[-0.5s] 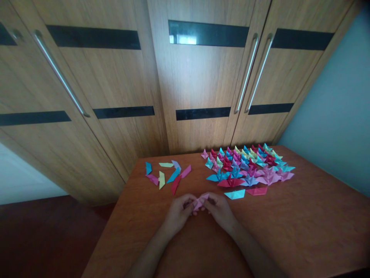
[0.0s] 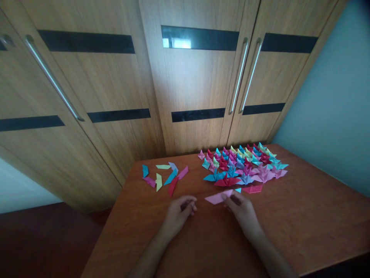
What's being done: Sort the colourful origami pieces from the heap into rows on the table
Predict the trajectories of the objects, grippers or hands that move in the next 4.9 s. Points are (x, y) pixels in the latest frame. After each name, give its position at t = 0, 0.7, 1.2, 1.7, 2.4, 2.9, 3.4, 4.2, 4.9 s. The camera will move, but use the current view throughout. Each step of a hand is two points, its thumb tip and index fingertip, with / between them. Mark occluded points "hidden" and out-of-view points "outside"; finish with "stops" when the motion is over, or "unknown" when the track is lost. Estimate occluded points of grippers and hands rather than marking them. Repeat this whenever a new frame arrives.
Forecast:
light pink origami boat: (219, 198) (275, 189) (271, 186) stops
red origami boat: (173, 186) (173, 186) (173, 186) (173, 186) (176, 182) (178, 187) (187, 188) (194, 194) (195, 196)
left hand: (195, 203)/(198, 202) (196, 202)/(198, 202) (195, 202)/(198, 202) (190, 198)/(193, 197) (176, 189)/(174, 182) (174, 192)/(178, 183) (186, 193)/(186, 188) (193, 196)/(194, 197) (196, 197)/(197, 200)
right hand: (224, 196)/(224, 198) (280, 187)/(285, 184) (276, 184)/(280, 180) (265, 182)/(266, 176) (194, 203)/(187, 200) (196, 200)/(190, 200) (196, 196)/(193, 195) (203, 191)/(202, 197) (200, 197)/(198, 199)

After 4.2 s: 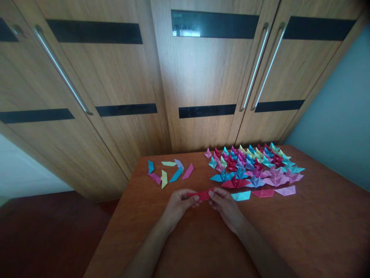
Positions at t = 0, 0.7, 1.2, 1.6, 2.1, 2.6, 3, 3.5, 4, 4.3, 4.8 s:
red origami boat: (202, 196) (202, 198) (278, 199) (317, 194) (307, 186) (309, 188) stops
yellow origami boat: (164, 179) (164, 179) (164, 179) (164, 179) (164, 179) (164, 179) (164, 179) (169, 178) (174, 182) (199, 192) (208, 201)
left hand: (200, 197)/(200, 197) (203, 198)/(203, 201) (210, 204)/(211, 207) (205, 198)/(207, 200) (205, 198)/(206, 200) (204, 198)/(206, 199) (172, 183)/(172, 177) (170, 186)/(170, 179) (173, 188)/(176, 175) (199, 200)/(198, 185) (209, 206)/(208, 208)
right hand: (210, 192)/(208, 198) (207, 198)/(204, 200) (281, 201)/(279, 200) (321, 193)/(326, 196) (304, 185)/(314, 186) (311, 182)/(316, 183) (235, 190)/(231, 190) (204, 207)/(201, 211) (205, 205)/(203, 210) (207, 201)/(205, 195) (209, 202)/(208, 204)

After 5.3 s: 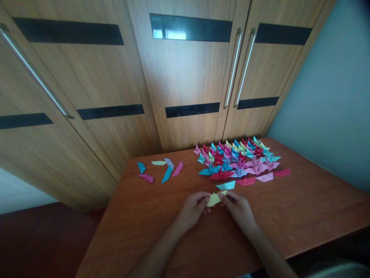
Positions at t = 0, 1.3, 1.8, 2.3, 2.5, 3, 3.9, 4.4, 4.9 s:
yellow origami boat: (215, 199) (241, 189) stops
magenta origami boat: (147, 178) (147, 178) (147, 178) (156, 181) (164, 181) (161, 176) (195, 189) (195, 190) (199, 190)
left hand: (209, 198)/(215, 200) (252, 224)/(244, 201) (173, 177)/(177, 168) (152, 183)/(158, 178) (159, 183)/(163, 181) (161, 179)/(164, 179) (195, 193)/(196, 195) (198, 195)/(197, 196) (196, 192)/(200, 194)
right hand: (221, 194)/(218, 197) (248, 188)/(249, 184) (215, 192)/(210, 192) (196, 196)/(192, 199) (196, 197)/(191, 199) (196, 196)/(192, 198) (199, 189)/(198, 191) (198, 191)/(198, 196) (204, 188)/(200, 190)

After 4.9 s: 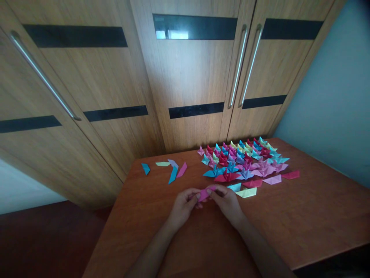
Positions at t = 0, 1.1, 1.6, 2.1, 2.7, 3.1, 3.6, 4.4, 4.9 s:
magenta origami boat: (205, 194) (272, 192) (269, 191) stops
blue origami boat: (173, 175) (173, 175) (173, 175) (173, 175) (173, 175) (173, 175) (173, 175) (173, 177) (190, 182)
left hand: (201, 194)/(205, 197) (205, 193)/(207, 196) (204, 194)/(207, 197) (204, 195)/(207, 197) (205, 195)/(207, 197) (204, 195)/(207, 198) (199, 189)/(201, 189) (172, 182)/(174, 175) (191, 188)/(191, 187)
right hand: (209, 191)/(205, 192) (283, 189)/(280, 187) (278, 188)/(281, 187) (278, 186)/(282, 185) (270, 189)/(274, 186) (270, 190)/(274, 191) (254, 186)/(252, 180) (198, 194)/(193, 192) (198, 188)/(197, 184)

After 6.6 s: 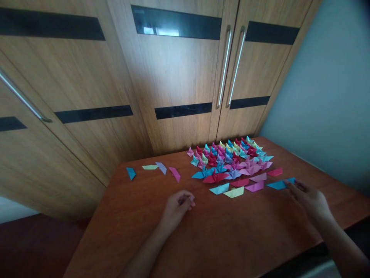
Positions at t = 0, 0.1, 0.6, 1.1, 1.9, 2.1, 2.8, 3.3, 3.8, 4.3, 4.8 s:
blue origami boat: (280, 185) (279, 185) (273, 182) stops
blue origami boat: (131, 173) (131, 173) (131, 173) (131, 173) (134, 172) (149, 181) (167, 200) (172, 202) (192, 208) (230, 210) (234, 206)
left hand: (194, 197)/(194, 201) (193, 196)/(193, 200) (193, 198)/(195, 201) (183, 187)/(186, 188) (144, 180)/(142, 177) (148, 191)/(151, 187) (165, 204)/(165, 199) (169, 207)/(173, 201) (186, 207)/(186, 207) (221, 214)/(227, 212) (236, 233)/(235, 215)
right hand: (285, 182)/(286, 183) (284, 183)/(286, 183) (275, 181)/(281, 181) (261, 180)/(261, 179) (185, 202)/(183, 205) (185, 202)/(183, 205) (185, 202)/(183, 205) (182, 202)/(181, 191) (194, 203)/(194, 204) (234, 208)/(237, 200) (237, 204)/(240, 197)

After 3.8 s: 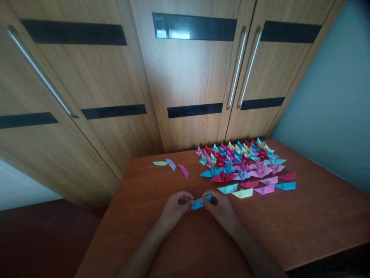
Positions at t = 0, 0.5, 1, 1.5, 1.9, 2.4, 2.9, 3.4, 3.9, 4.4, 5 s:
blue origami boat: (201, 202) (238, 208) (242, 204) (241, 202) (241, 202) stops
deep pink origami boat: (183, 171) (183, 171) (183, 171) (183, 171) (183, 171) (183, 171) (183, 171) (185, 181) (177, 188) (188, 194) (191, 191)
left hand: (195, 202)/(195, 202) (229, 212)/(235, 210) (244, 230)/(243, 213) (243, 230)/(242, 213) (242, 229)/(241, 213) (242, 230)/(242, 214) (196, 181)/(196, 172) (187, 191)/(191, 188) (177, 191)/(178, 186) (192, 196)/(192, 196) (192, 194)/(193, 194)
right hand: (202, 198)/(203, 200) (242, 207)/(245, 199) (245, 203)/(249, 198) (244, 201)/(249, 194) (245, 202)/(249, 194) (244, 200)/(249, 195) (218, 204)/(214, 195) (196, 204)/(191, 200) (197, 195)/(192, 190) (193, 194)/(192, 195) (194, 193)/(195, 192)

